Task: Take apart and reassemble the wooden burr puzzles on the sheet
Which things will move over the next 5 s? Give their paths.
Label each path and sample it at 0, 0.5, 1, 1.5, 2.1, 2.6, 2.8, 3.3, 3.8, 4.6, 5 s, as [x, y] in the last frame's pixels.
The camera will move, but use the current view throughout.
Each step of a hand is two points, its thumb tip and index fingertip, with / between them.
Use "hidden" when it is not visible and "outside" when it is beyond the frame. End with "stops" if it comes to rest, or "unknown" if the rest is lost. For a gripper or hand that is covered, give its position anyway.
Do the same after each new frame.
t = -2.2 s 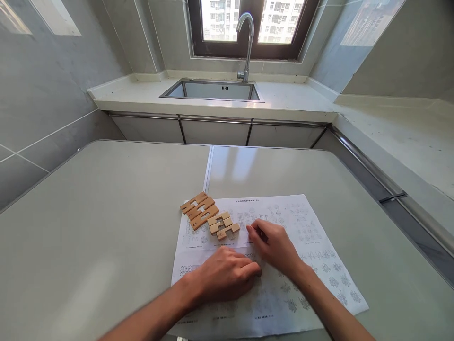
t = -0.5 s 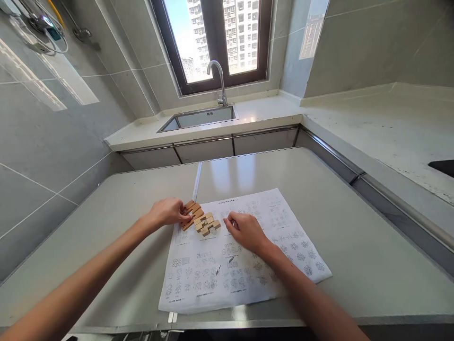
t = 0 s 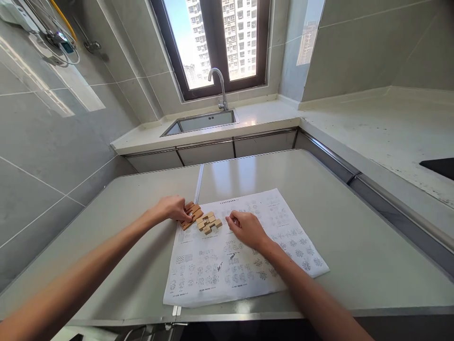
dark wooden slat with side notch: [188, 207] [187, 205] [187, 206] [186, 205] [185, 202] [214, 184] [241, 189] [244, 196] [246, 204] [232, 205] [221, 201]
dark wooden slotted slat: [192, 211] [191, 210] [191, 210] [191, 209] [189, 207] [216, 190] [246, 194] [250, 199] [254, 204] [244, 206] [253, 204]
dark wooden slotted slat: [193, 219] [191, 217] [190, 217] [190, 217] [189, 214] [215, 197] [244, 202] [249, 206] [255, 209] [243, 209] [252, 206]
left hand: [191, 220]/[179, 218] [189, 219]/[178, 217] [190, 220]/[178, 217] [188, 219]/[176, 215] [186, 216]/[175, 213] [213, 200]/[202, 194] [236, 205]/[227, 197] [255, 207]/[249, 209] [243, 212]/[234, 206] [235, 209]/[237, 223] [224, 203]/[228, 208]
right hand: [228, 218]/[236, 228] [228, 217]/[234, 228] [228, 217]/[234, 228] [229, 217]/[234, 228] [228, 218]/[234, 228] [236, 202]/[229, 199] [249, 194]/[236, 193] [255, 192]/[256, 199] [247, 195]/[244, 197] [236, 200]/[229, 204] [246, 195]/[244, 200]

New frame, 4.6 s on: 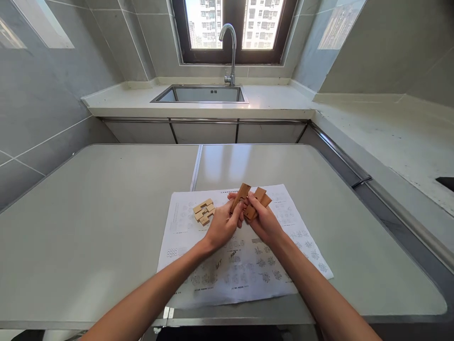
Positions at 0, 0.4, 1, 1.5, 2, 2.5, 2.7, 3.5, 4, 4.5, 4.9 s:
dark wooden slat with side notch: [240, 198] [227, 191] [226, 191] [225, 189] [229, 193] [231, 195] [236, 195] [236, 203] [234, 204] stops
dark wooden slotted slat: [255, 201] [265, 199] [248, 200] [244, 204] [247, 207] [255, 192] [254, 193] [249, 190] [249, 194] stops
dark wooden slotted slat: [261, 206] [272, 204] [257, 207] [235, 202] [237, 199] [233, 191] stops
left hand: [245, 203]/[243, 218] [231, 194]/[234, 200] [226, 192]/[231, 198] [225, 192]/[228, 200] [230, 197]/[232, 204] [230, 198]/[233, 207] [232, 195]/[234, 209] [240, 202]/[238, 217] stops
right hand: [248, 193]/[237, 196] [260, 188]/[254, 193] [251, 193]/[240, 194] [236, 202]/[249, 216] [241, 206]/[252, 215] [249, 188]/[244, 195] [260, 182]/[244, 185] [252, 195]/[244, 180] [246, 200]/[243, 179] stops

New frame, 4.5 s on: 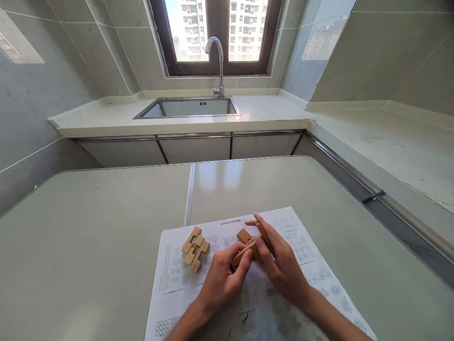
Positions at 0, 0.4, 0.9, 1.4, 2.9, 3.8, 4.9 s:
dark wooden slotted slat: [265, 236] [265, 236] [267, 238] [262, 246] [265, 237] [263, 241] [245, 236]
left hand: [254, 250]/[251, 268] [254, 251]/[255, 266] [256, 252]/[260, 270] [255, 253]/[251, 270] [256, 255]/[251, 272] [259, 256]/[261, 272] [248, 245]/[248, 261]
right hand: [261, 239]/[253, 215] [257, 241]/[252, 216] [258, 240]/[249, 220] [256, 247]/[246, 229] [273, 231]/[251, 221] [269, 239]/[250, 222] [254, 248]/[240, 226]

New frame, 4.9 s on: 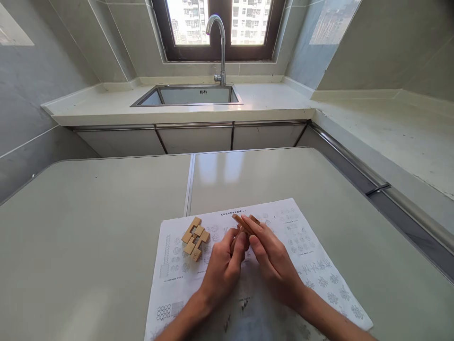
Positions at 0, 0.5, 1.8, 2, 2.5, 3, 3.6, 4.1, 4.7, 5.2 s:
dark wooden slat with side notch: [238, 237] [240, 238] [236, 228] [236, 228] [236, 228] [227, 223] [237, 229] [238, 234] [241, 238] [235, 238]
dark wooden slotted slat: [245, 226] [245, 229] [236, 221] [236, 220] [236, 220] [226, 215] [237, 222] [233, 222] [236, 225] [230, 222]
dark wooden slotted slat: [255, 222] [255, 222] [255, 222] [255, 222] [251, 233] [259, 226] [265, 225] [258, 238] [258, 241] [249, 236]
left hand: [247, 235]/[247, 251] [239, 231]/[241, 253] [235, 226]/[238, 243] [236, 227]/[239, 243] [236, 227]/[240, 242] [225, 219]/[233, 235] [237, 226]/[236, 245] [237, 227]/[237, 243] [239, 231]/[241, 248] [235, 229]/[233, 254]
right hand: [253, 239]/[240, 216] [250, 239]/[238, 218] [249, 238]/[247, 225] [250, 237]/[247, 228] [249, 236]/[245, 232] [258, 226]/[254, 231] [267, 223]/[254, 220] [259, 229]/[247, 228] [260, 232]/[247, 233] [260, 229]/[246, 226]

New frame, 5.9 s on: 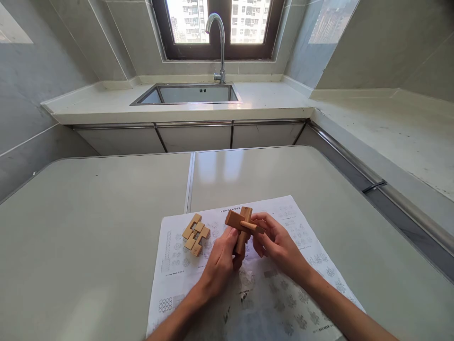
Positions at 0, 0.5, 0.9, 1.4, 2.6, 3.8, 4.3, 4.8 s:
dark wooden slat with side notch: [243, 234] [246, 223] [246, 220] [245, 219] [265, 199] [276, 196] stops
dark wooden slotted slat: [248, 225] [251, 217] [250, 215] [248, 216] [264, 197] [276, 196] stops
dark wooden slotted slat: [243, 224] [248, 215] [248, 213] [246, 214] [266, 200] [276, 196] stops
pale notched wooden block: [192, 226] [192, 226] [192, 226] [192, 226] [192, 226] [192, 226] [195, 230] [206, 231]
pale notched wooden block: [195, 235] [195, 235] [195, 235] [195, 235] [195, 235] [195, 235] [200, 238] [211, 242]
pale notched wooden block with printed mark: [201, 241] [201, 241] [201, 241] [201, 241] [201, 241] hidden [206, 240] [213, 247]
left hand: [238, 225]/[243, 245] [249, 234]/[249, 243] [245, 233]/[249, 241] [244, 231]/[249, 243] [244, 228]/[251, 240] [248, 240]/[253, 241] [209, 241]/[209, 218] [218, 248]/[220, 230]
right hand: [252, 225]/[249, 225] [258, 219]/[254, 219] [258, 218]/[255, 219] [256, 219]/[254, 221] [270, 207]/[271, 206] [270, 208]/[262, 216] [264, 213]/[260, 219] [259, 216]/[258, 222]

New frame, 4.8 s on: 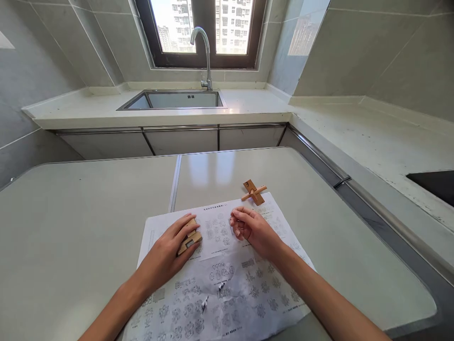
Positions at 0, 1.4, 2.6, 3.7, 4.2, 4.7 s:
pale notched wooden block: [187, 229] [201, 252] [196, 244] [203, 245] [201, 250] [201, 252]
pale notched wooden block: [189, 238] [192, 259] stops
pale notched wooden block with printed mark: [192, 242] [219, 251] [229, 228] [205, 250] [199, 248] [201, 244]
left hand: [197, 244]/[201, 228] [207, 273]/[204, 235] [202, 261]/[197, 225] [209, 267]/[204, 234] [209, 267]/[203, 234] [209, 274]/[203, 236]
right hand: [233, 211]/[235, 218] [223, 247]/[214, 240] [222, 231]/[221, 229] [211, 255]/[212, 245] [212, 253]/[207, 245] [214, 249]/[208, 242]

